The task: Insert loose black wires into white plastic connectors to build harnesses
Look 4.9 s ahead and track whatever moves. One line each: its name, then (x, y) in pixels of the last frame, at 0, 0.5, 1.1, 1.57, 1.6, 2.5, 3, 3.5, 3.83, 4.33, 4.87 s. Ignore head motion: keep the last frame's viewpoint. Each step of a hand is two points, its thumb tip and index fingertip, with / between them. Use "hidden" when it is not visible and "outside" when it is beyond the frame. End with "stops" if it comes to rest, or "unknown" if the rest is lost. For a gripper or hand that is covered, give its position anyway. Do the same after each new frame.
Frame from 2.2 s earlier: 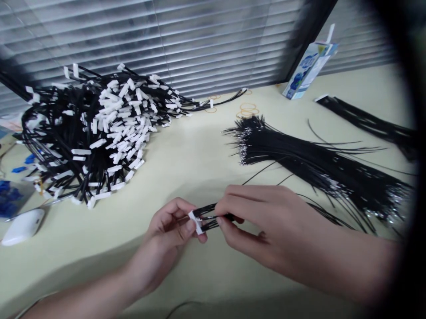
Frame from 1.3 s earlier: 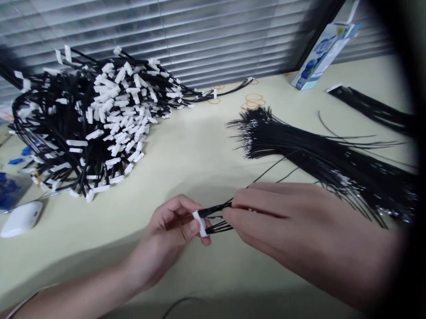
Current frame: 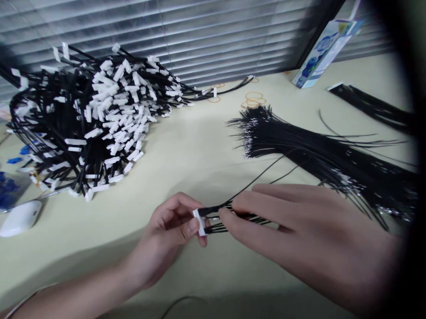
small bunch of black wires: (230, 212) (229, 211) (225, 212) (226, 215) (228, 215) (227, 215) (225, 217) (227, 224) (219, 252) (225, 217) (224, 217)
right hand: (249, 221)/(234, 228) (243, 223)/(228, 222) (238, 240)/(221, 231) (242, 219)/(229, 230) (242, 217)/(230, 229) (239, 218)/(230, 225) (233, 225)/(226, 233) (240, 214)/(214, 219) (234, 240)/(196, 196) (233, 215)/(218, 226) (229, 220)/(216, 228)

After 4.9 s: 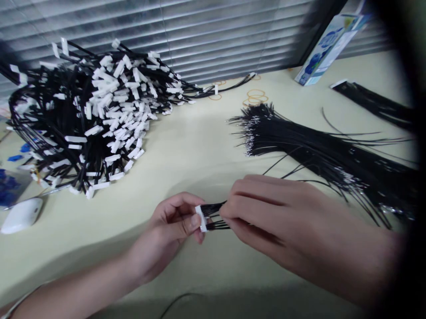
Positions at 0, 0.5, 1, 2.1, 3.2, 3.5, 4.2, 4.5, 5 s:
white connector with black wires: (202, 219) (203, 221) (210, 230) (205, 219) (198, 219) stops
small bunch of black wires: hidden hidden (257, 147) (216, 275) (218, 219) (220, 217) (230, 208) stops
left hand: (203, 217)/(206, 210) (207, 219)/(208, 214) (214, 228)/(213, 222) (208, 219)/(207, 211) (201, 220)/(203, 213) (202, 220)/(204, 211) stops
right hand: (231, 217)/(218, 225) (233, 226)/(229, 238) (259, 146)/(253, 146) (244, 305)/(213, 298) (248, 221)/(212, 228) (238, 227)/(216, 233) (242, 216)/(213, 216) (240, 220)/(216, 216) (237, 216)/(218, 215)

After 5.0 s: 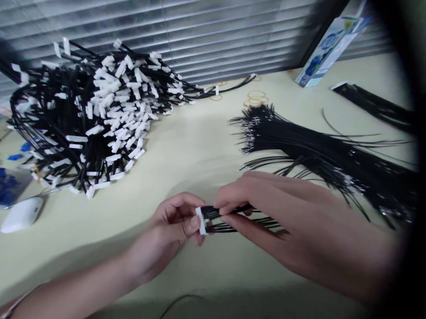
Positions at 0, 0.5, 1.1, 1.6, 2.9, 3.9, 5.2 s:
small bunch of black wires: (234, 210) (235, 209) (232, 209) (231, 213) (224, 219) hidden (221, 226)
left hand: (203, 220)/(207, 210) (202, 220)/(206, 210) (202, 220)/(207, 207) (202, 221)/(206, 212) (202, 223)/(204, 212) (205, 231)/(203, 212) (206, 228)/(203, 214)
right hand: (237, 217)/(219, 215) (239, 214)/(217, 213) (230, 215)/(210, 210) (229, 220)/(215, 224) (245, 227)/(211, 224) unknown

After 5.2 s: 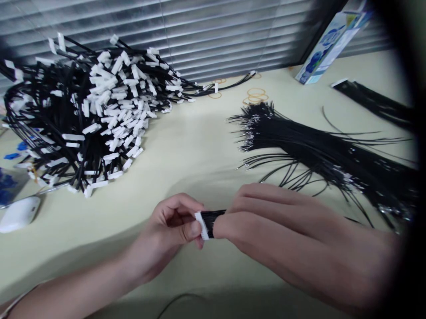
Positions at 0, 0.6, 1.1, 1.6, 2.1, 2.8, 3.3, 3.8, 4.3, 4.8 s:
white connector with black wires: (202, 225) (205, 230) (203, 222) (203, 218) (205, 219) (200, 214) stops
small bunch of black wires: hidden hidden hidden hidden (250, 135) (235, 207) (235, 203) (235, 206) (236, 207) (233, 210)
left hand: (204, 228)/(201, 213) (206, 226)/(206, 216) (206, 222)/(208, 214) (204, 215)/(206, 209) (206, 217)/(207, 210) (201, 214)/(202, 206) stops
right hand: (236, 227)/(217, 241) (237, 234)/(220, 246) (241, 180)/(240, 186) unknown

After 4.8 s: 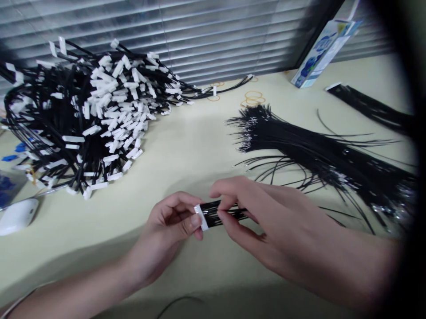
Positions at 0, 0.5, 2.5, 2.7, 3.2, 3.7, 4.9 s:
thin black wire: hidden hidden (246, 157) (245, 155) (242, 151) (256, 122) (226, 211)
right hand: (234, 214)/(213, 211) (223, 229)/(203, 212) (251, 158)/(254, 162) (249, 158)/(252, 161) (246, 150)/(247, 154) (257, 129)/(253, 130) (231, 214)/(226, 222)

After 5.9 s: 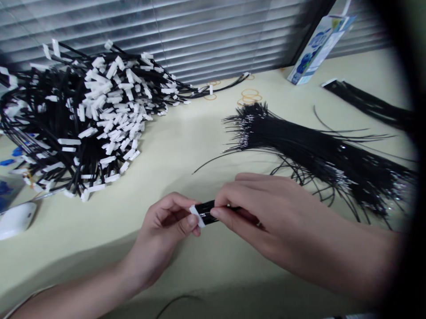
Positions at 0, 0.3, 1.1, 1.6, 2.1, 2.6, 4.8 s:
white connector with black wires: (197, 215) (197, 216) (197, 216) (197, 216) (197, 216) (200, 221) (220, 261)
left hand: (198, 215)/(196, 210) (198, 217)/(196, 210) (197, 215)/(196, 210) (198, 216)/(197, 210) (198, 216)/(197, 211) (201, 220)/(200, 216) (215, 262)/(227, 258)
right hand: (219, 207)/(228, 219) (220, 206)/(227, 218) (219, 206)/(230, 220) (219, 207)/(230, 221) (217, 208)/(225, 220) (217, 212)/(220, 223) (245, 178)/(248, 185)

